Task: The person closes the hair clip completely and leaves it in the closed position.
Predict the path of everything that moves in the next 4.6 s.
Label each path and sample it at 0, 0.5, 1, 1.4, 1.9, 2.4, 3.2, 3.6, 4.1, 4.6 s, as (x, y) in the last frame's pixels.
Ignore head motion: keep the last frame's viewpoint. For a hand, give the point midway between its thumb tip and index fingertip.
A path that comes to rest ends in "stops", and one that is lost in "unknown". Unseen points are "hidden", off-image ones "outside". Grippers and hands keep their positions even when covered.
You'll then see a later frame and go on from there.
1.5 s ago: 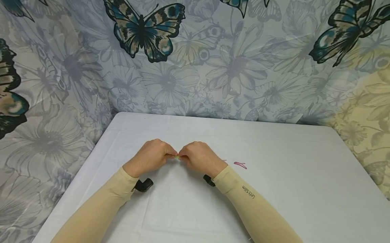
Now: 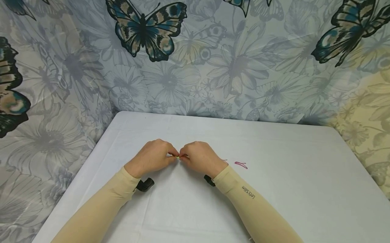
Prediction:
left hand: (183, 158) (182, 160) (182, 160) (186, 157) (201, 158) (205, 162) (203, 157) stops
right hand: (186, 159) (187, 158) (203, 157) (210, 158) (211, 161) (210, 163) (208, 160) stops

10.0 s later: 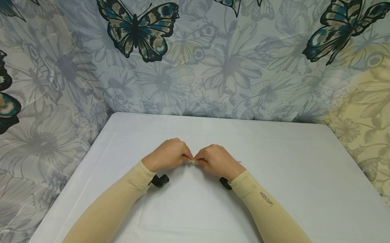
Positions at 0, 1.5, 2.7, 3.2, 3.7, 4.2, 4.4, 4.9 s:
left hand: (196, 161) (196, 160) (196, 162) (196, 161) (203, 158) (220, 159) stops
right hand: (200, 163) (201, 161) (202, 161) (211, 157) (225, 159) stops

